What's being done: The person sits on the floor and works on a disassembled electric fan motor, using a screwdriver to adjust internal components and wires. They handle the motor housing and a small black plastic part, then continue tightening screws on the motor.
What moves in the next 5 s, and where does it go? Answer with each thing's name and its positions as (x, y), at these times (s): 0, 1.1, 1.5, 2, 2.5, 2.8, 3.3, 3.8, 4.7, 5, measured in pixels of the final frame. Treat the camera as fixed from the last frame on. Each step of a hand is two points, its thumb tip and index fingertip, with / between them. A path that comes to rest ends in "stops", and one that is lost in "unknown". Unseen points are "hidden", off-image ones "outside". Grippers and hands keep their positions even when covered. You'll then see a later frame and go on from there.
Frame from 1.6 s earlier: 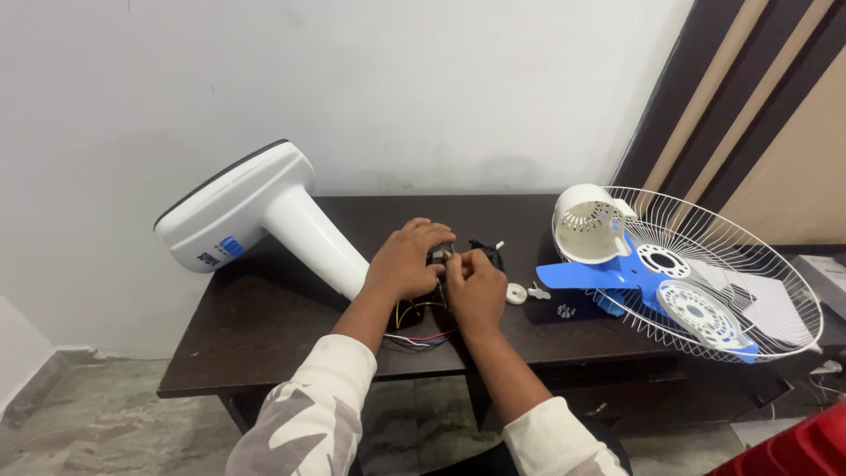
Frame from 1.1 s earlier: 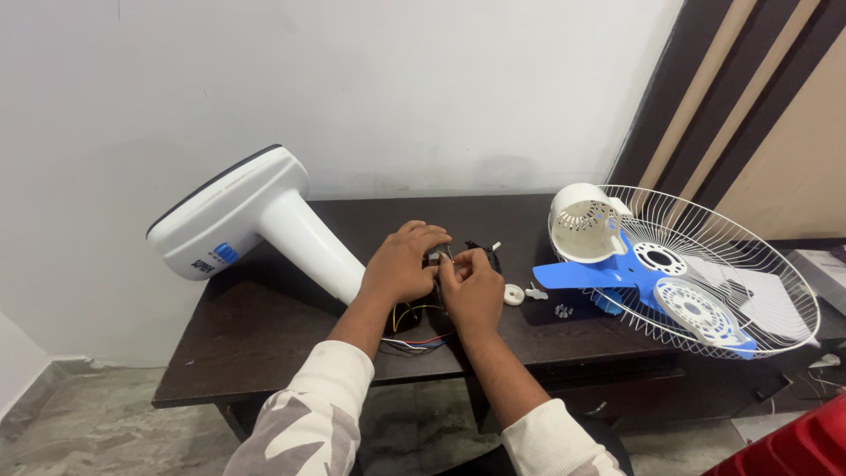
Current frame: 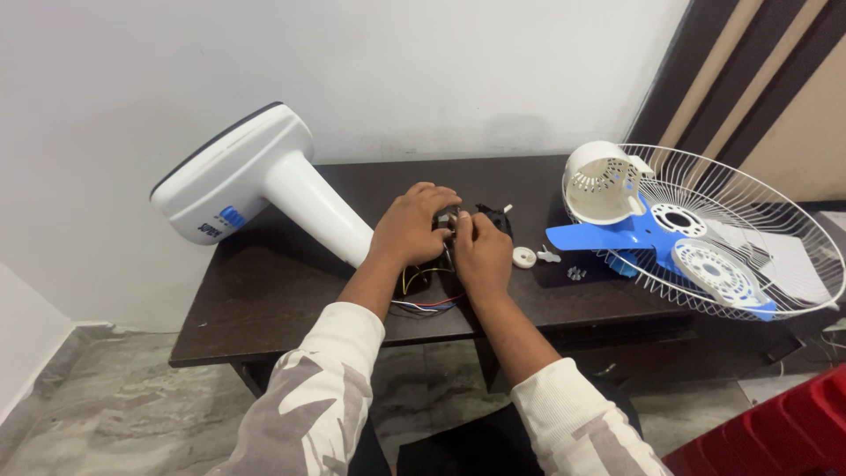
long metal screw: (453, 218) (455, 212) (459, 211) (458, 214) (459, 214) (457, 216) (456, 220) (482, 209) (623, 282) (597, 284)
left hand: (447, 233)/(457, 201) (445, 232)/(456, 199) (446, 233)/(458, 200) (447, 233)/(458, 200) (447, 234)/(460, 201) (447, 234)/(460, 200) (448, 235)/(459, 201) (447, 234)/(456, 201) (448, 219)/(444, 194) (451, 218)/(442, 191)
right hand: (462, 213)/(463, 228) (457, 216)/(464, 230) (459, 218)/(463, 229) (463, 212)/(466, 228) (459, 222)/(466, 229) (461, 216)/(468, 229) (461, 223)/(468, 231) (490, 217)/(489, 218) (623, 292)/(631, 288) (602, 291)/(609, 291)

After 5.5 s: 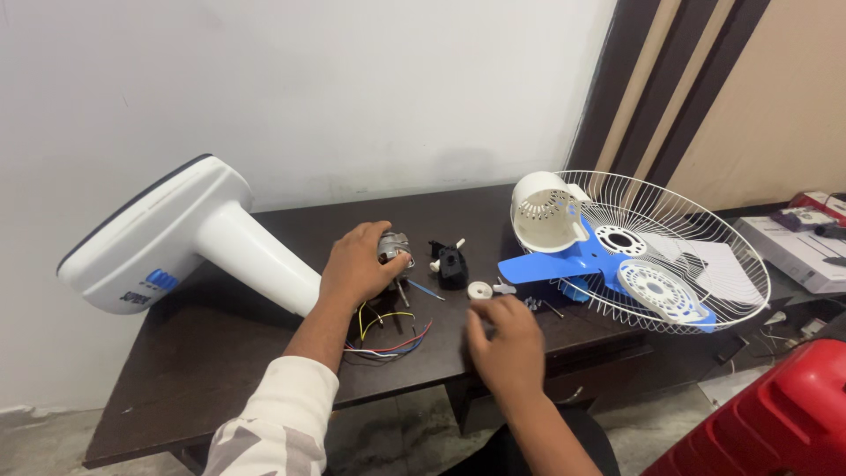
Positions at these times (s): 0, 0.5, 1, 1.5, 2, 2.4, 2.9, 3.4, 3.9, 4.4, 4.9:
white fan stand with base: (185, 238) (185, 238) (185, 238) (185, 238) (185, 238) (185, 238) (185, 238) (185, 238) (185, 238) (185, 238) (151, 267)
thin blue screwdriver: (424, 290) (424, 290) (417, 296) (452, 336) (441, 307) (412, 286) (411, 289) (415, 289) (411, 289) (409, 288) (410, 273)
left hand: (406, 259)/(384, 223) (402, 252)/(381, 223) (394, 254)/(373, 222) (401, 273)/(383, 227) (403, 272)/(372, 234) (401, 266)/(370, 237) (401, 260)/(368, 240) (403, 259)/(367, 240) (405, 260)/(366, 238) (405, 260)/(365, 240) (398, 243)/(360, 239)
right hand: (474, 314)/(477, 305) (431, 300)/(438, 298) (432, 304)/(434, 295) (461, 380)/(464, 350) (457, 325)/(456, 328) (421, 294)/(419, 299) (422, 291)/(418, 300) (427, 288)/(423, 299) (422, 294)/(421, 302) (413, 296)/(421, 299) (420, 285)/(424, 284)

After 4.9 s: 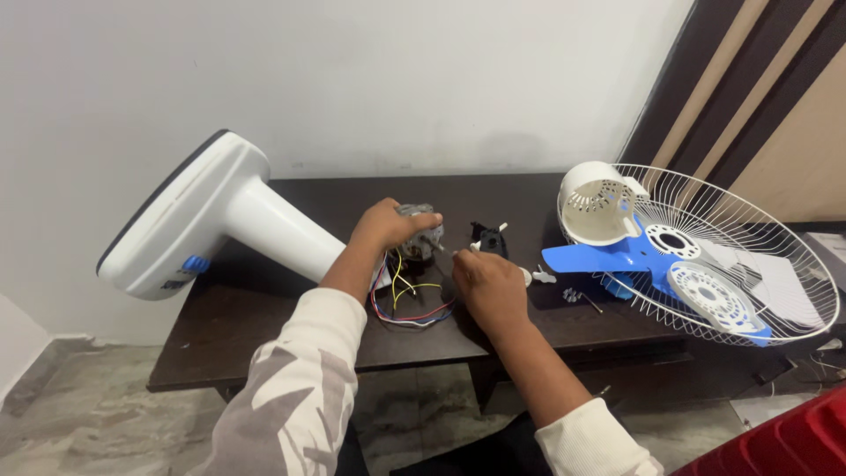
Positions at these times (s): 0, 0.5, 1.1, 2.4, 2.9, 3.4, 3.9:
white fan stand with base: (215, 217) (216, 220) (201, 235) (204, 235) (199, 235) stops
right hand: (456, 264)/(460, 263) (453, 258)/(449, 244) (453, 256)/(450, 243) (451, 252)/(451, 256) (446, 252)/(452, 256) (452, 246)/(459, 253) (450, 253)/(455, 257)

